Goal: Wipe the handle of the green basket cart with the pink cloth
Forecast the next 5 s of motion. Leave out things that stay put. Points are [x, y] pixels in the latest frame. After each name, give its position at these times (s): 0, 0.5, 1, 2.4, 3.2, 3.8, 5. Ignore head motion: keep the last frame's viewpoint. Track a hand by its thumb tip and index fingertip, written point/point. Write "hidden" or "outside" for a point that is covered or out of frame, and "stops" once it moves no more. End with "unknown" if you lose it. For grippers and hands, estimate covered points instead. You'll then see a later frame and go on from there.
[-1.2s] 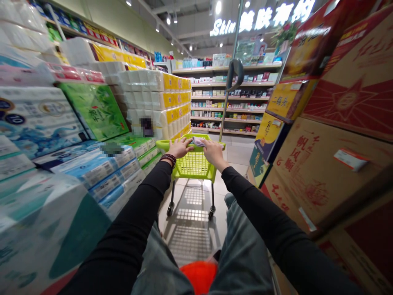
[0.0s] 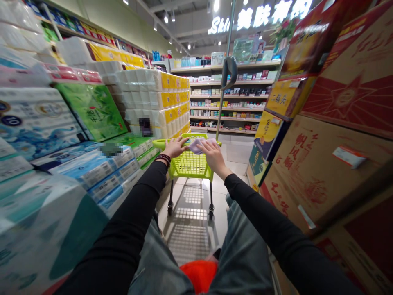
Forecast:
right hand: [207, 152]/[196, 147] [206, 153]/[195, 150] [209, 154]/[200, 153] [200, 148]/[192, 142] [203, 149]/[196, 147] stops

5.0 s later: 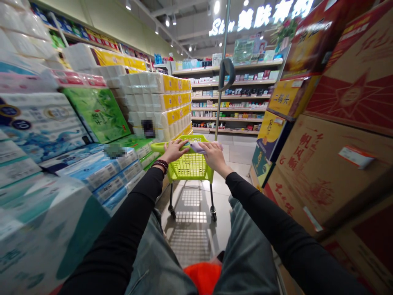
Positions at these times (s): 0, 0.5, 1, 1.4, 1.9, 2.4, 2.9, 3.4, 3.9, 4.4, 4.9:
pink cloth: [197, 147] [199, 147] [198, 147] [203, 147] [202, 149] [197, 149] [199, 151] [197, 149] [205, 146] [197, 147] [197, 149]
right hand: [204, 152]/[197, 144] [207, 152]/[199, 145] [206, 152]/[199, 145] [211, 150]/[204, 144] [211, 153]/[201, 147] [206, 154]/[195, 149] [203, 156]/[196, 155] [203, 151]/[197, 150] [211, 147]/[206, 143] [199, 150]/[196, 145] [200, 153]/[195, 147]

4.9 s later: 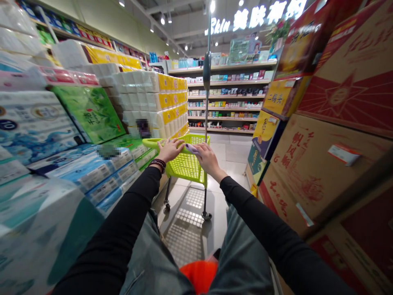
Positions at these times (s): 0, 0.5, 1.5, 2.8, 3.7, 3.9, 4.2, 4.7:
pink cloth: [192, 148] [192, 149] [193, 145] [199, 143] [200, 143] [193, 145] [200, 142] [201, 143]
right hand: [195, 153]/[190, 147] [195, 154]/[190, 148] [196, 150]/[191, 146] [201, 145]/[196, 144] [202, 146]/[197, 142] [197, 150]/[193, 147] [202, 145]/[198, 143] [203, 147]/[199, 143]

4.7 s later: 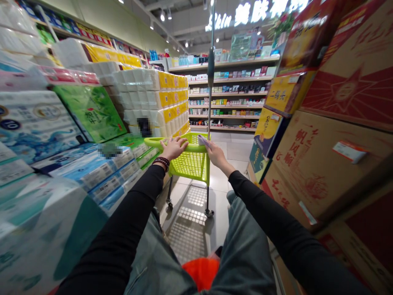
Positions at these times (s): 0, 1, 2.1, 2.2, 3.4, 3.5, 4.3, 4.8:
pink cloth: [203, 141] [196, 149] [197, 147] [198, 147] [195, 146] stops
right hand: [205, 146]/[200, 141] [199, 157]/[192, 155] [201, 150]/[194, 144] [202, 149]/[194, 144] [199, 148]/[193, 144] [199, 146]/[193, 142] [198, 146]/[192, 146] [199, 146]/[194, 146]

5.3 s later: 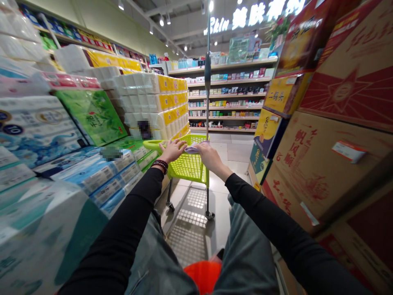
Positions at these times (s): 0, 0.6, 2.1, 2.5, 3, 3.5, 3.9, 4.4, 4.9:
pink cloth: [192, 149] [195, 145] [207, 149] [203, 149] [200, 147] [197, 149] [194, 152] [195, 151] [191, 152]
left hand: [186, 145]/[187, 143] [187, 145]/[188, 143] [187, 145]/[188, 144] [186, 145]/[187, 144] [183, 146]/[185, 145] [179, 146]/[182, 146] [182, 148]/[186, 151] [183, 147]/[185, 154] [181, 149]/[184, 154]
right hand: [198, 150]/[192, 148] [202, 146]/[196, 146] [212, 154]/[207, 154] [202, 152]/[200, 144] [201, 150]/[196, 147] [196, 147]/[193, 150] [195, 154]/[188, 148] [195, 155]/[190, 149] [191, 158]/[185, 154]

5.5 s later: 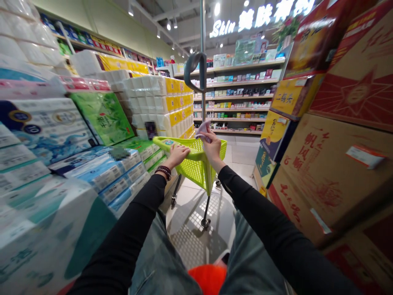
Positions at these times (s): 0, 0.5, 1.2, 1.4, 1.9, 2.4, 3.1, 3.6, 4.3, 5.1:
pink cloth: [203, 130] [204, 146] [207, 149] [201, 151] [208, 153] [212, 159] [214, 174] [214, 172] [212, 175] [213, 159]
right hand: [199, 134]/[198, 130] [202, 148]/[199, 145] [205, 157]/[203, 150] [200, 160]/[196, 151] [203, 160]/[202, 150] [207, 163]/[208, 155] [212, 172]/[210, 169] [212, 168]/[211, 166] [209, 171]/[208, 166] [206, 162]/[207, 156]

